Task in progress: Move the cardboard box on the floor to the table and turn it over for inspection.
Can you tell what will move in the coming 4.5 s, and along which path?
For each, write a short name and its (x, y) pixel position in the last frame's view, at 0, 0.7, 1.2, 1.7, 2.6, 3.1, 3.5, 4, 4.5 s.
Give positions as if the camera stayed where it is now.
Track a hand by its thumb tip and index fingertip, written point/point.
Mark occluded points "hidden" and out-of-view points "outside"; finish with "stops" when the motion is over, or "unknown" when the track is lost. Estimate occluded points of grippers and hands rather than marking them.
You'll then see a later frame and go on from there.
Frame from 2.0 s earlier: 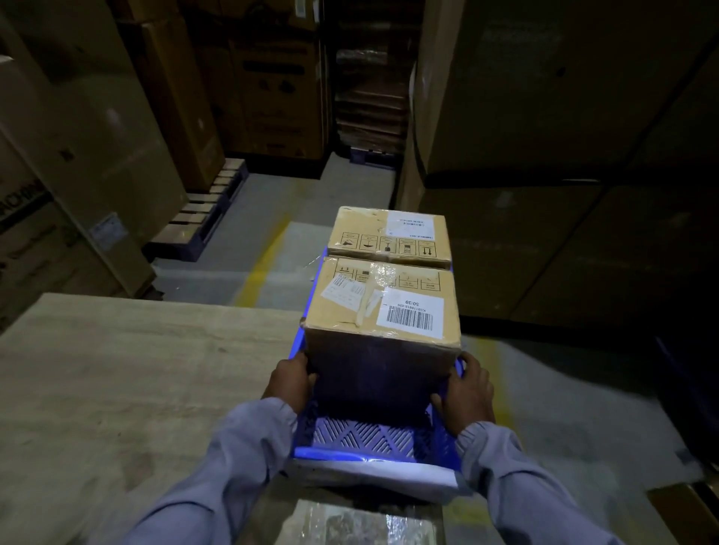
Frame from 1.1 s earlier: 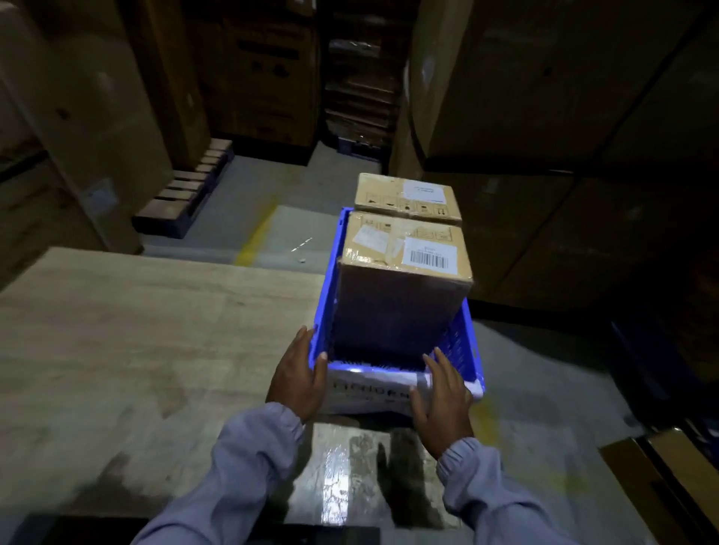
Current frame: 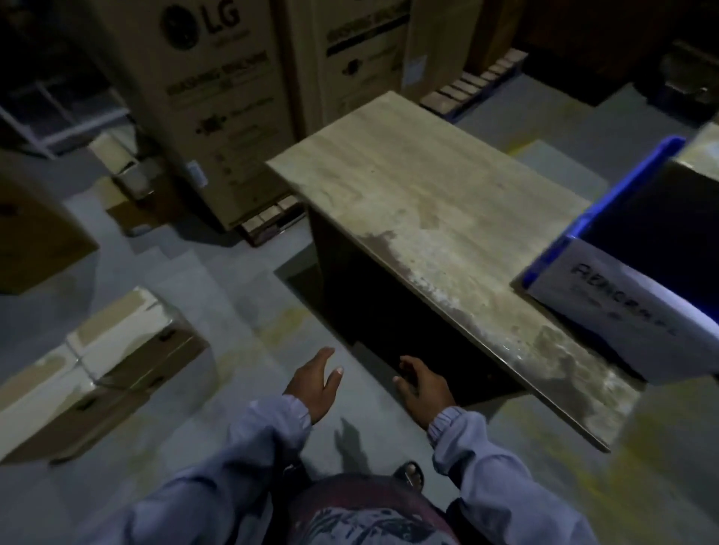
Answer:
cardboard box with torn white patches: (137, 340) (137, 340) (137, 340) (137, 340) (143, 339) (154, 343) (143, 330) (101, 274) (120, 232)
left hand: (338, 367)/(330, 346) (128, 369)/(130, 363) (30, 348)/(39, 358) outside (73, 348)/(71, 357) (86, 352)/(86, 364) (68, 341)/(60, 344) outside outside
right hand: (394, 378)/(402, 358) (201, 344)/(210, 328) (124, 298)/(131, 289) (78, 283)/(90, 278) (141, 324)/(161, 315) (156, 324)/(175, 314) (141, 305)/(158, 303) (93, 239)/(119, 247) (114, 222)/(132, 221)

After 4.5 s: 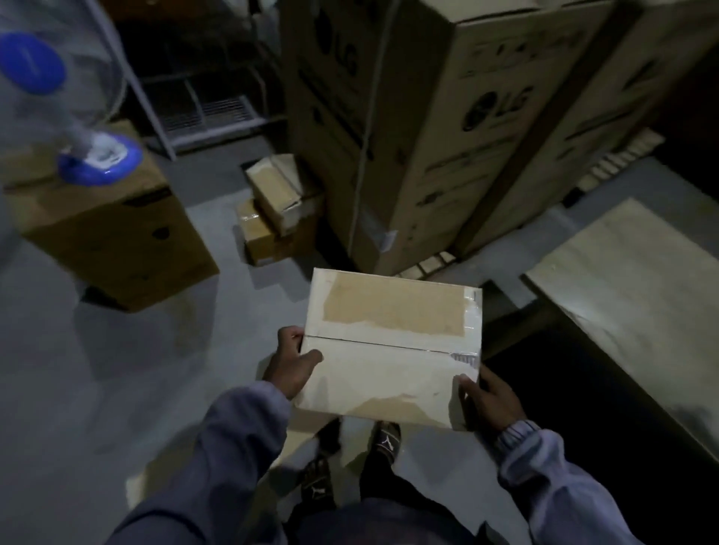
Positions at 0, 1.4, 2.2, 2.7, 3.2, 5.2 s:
cardboard box with torn white patches: (391, 348) outside outside outside outside outside
left hand: (322, 356)/(306, 335) outside/(701, 328) outside (713, 311)/outside outside/(698, 317) outside/(699, 284)
right hand: (456, 377)/(458, 368) outside outside outside outside outside

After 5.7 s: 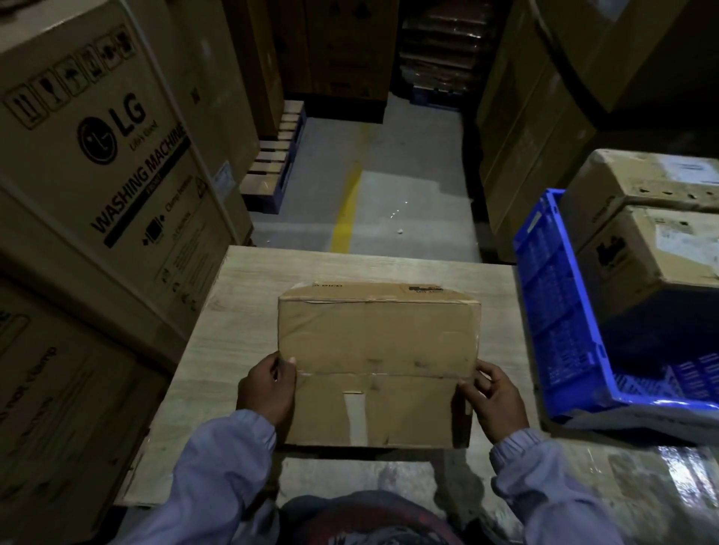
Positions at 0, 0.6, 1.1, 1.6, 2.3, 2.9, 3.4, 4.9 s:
cardboard box with torn white patches: (379, 365) (372, 379) (373, 374) (380, 376) (379, 336) (409, 326) (364, 334) (341, 339)
left hand: (292, 359)/(292, 364) (297, 379)/(288, 365) (282, 369)/(289, 395) (261, 339)/(289, 357) (293, 350)/(294, 343) (315, 376)/(304, 364) (304, 323)/(302, 305) (262, 332)/(256, 300)
right hand: (456, 382)/(465, 364) (453, 397)/(455, 369) (473, 381)/(454, 408) (489, 358)/(472, 359) (472, 358)/(460, 350) (421, 361)/(427, 308) (431, 369)/(451, 320) (399, 395)/(420, 341)

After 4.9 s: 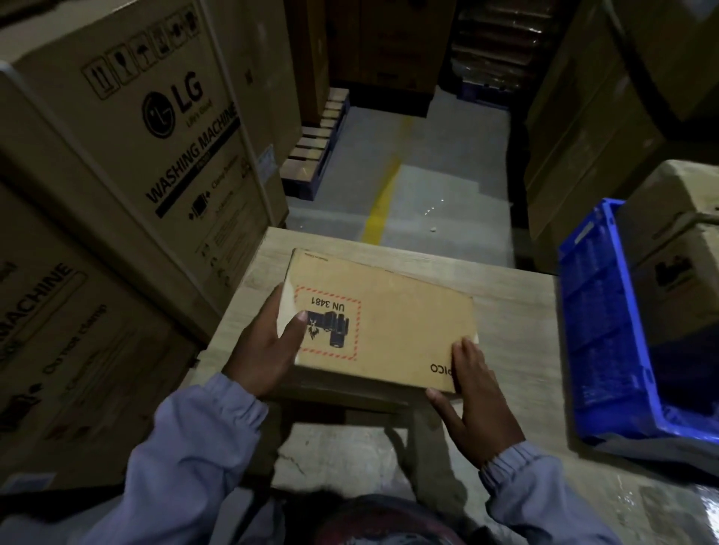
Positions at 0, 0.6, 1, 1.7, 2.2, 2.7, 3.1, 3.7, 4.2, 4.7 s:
cardboard box with torn white patches: (379, 329) (375, 339) (388, 333) (413, 338) (380, 338) (380, 336) (382, 339) (383, 355) (388, 358) (392, 365)
left hand: (306, 312)/(300, 281) (299, 332)/(281, 299) (299, 340)/(297, 312) (346, 338)/(338, 309) (292, 326)/(312, 331) (283, 369)/(312, 386) (334, 370)/(317, 332) (336, 369)/(314, 333) (360, 350)/(369, 271) (370, 365)/(339, 287)
right hand: (432, 392)/(456, 341) (433, 398)/(462, 348) (450, 385)/(482, 321) (415, 390)/(419, 326) (433, 396)/(462, 349) (428, 397)/(429, 393) (441, 374)/(447, 347) (427, 389)/(443, 357) (428, 414)/(407, 450) (451, 413)/(450, 424)

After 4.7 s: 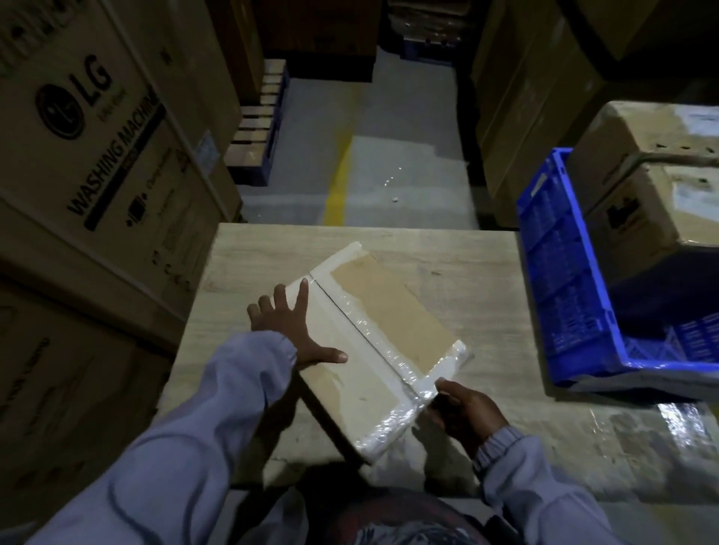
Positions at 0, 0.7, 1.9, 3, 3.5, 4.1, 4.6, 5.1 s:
cardboard box with torn white patches: (368, 351) (374, 353) (372, 350) (375, 351) (379, 340) stops
left hand: (346, 355)/(303, 279) (332, 389)/(298, 344) (340, 336)/(328, 306) (305, 317)/(291, 321) (276, 279)/(279, 295) (286, 331)/(285, 327) (329, 347)/(326, 314) (340, 336)/(341, 297)
right hand: (433, 386)/(433, 398) (446, 361)/(457, 332) (406, 337)/(413, 319) (453, 326)/(447, 337) (483, 288)/(466, 316) (472, 343)/(464, 331) (432, 359)/(444, 316) (409, 339)/(417, 301)

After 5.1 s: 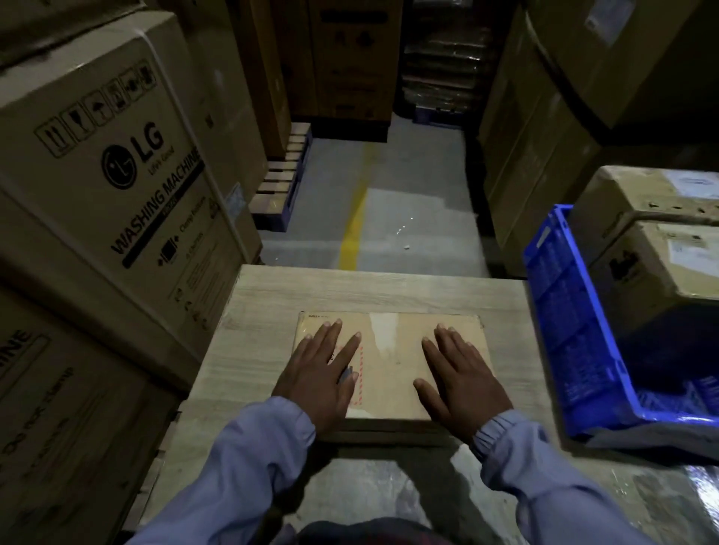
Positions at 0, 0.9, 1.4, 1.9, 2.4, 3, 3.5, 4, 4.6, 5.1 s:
cardboard box with torn white patches: (389, 374) (392, 376) (395, 388) (396, 399) (394, 417) (392, 414) (389, 417) (386, 416) (400, 413) (392, 374)
left hand: (352, 374)/(354, 337) (328, 330)/(289, 304) (314, 331)/(315, 349) (308, 384)/(298, 386) (332, 433)/(319, 395) (349, 421)/(345, 398) (354, 385)/(337, 348) (341, 368)/(303, 334) (298, 330)/(303, 349) (312, 348)/(310, 361)
right hand: (420, 379)/(427, 343) (460, 345)/(489, 319) (496, 345)/(479, 368) (492, 399)/(487, 408) (459, 447)/(477, 414) (421, 431)/(424, 408) (419, 391)/(433, 357) (433, 379)/(456, 348) (483, 355)/(485, 367) (472, 373)/(476, 358)

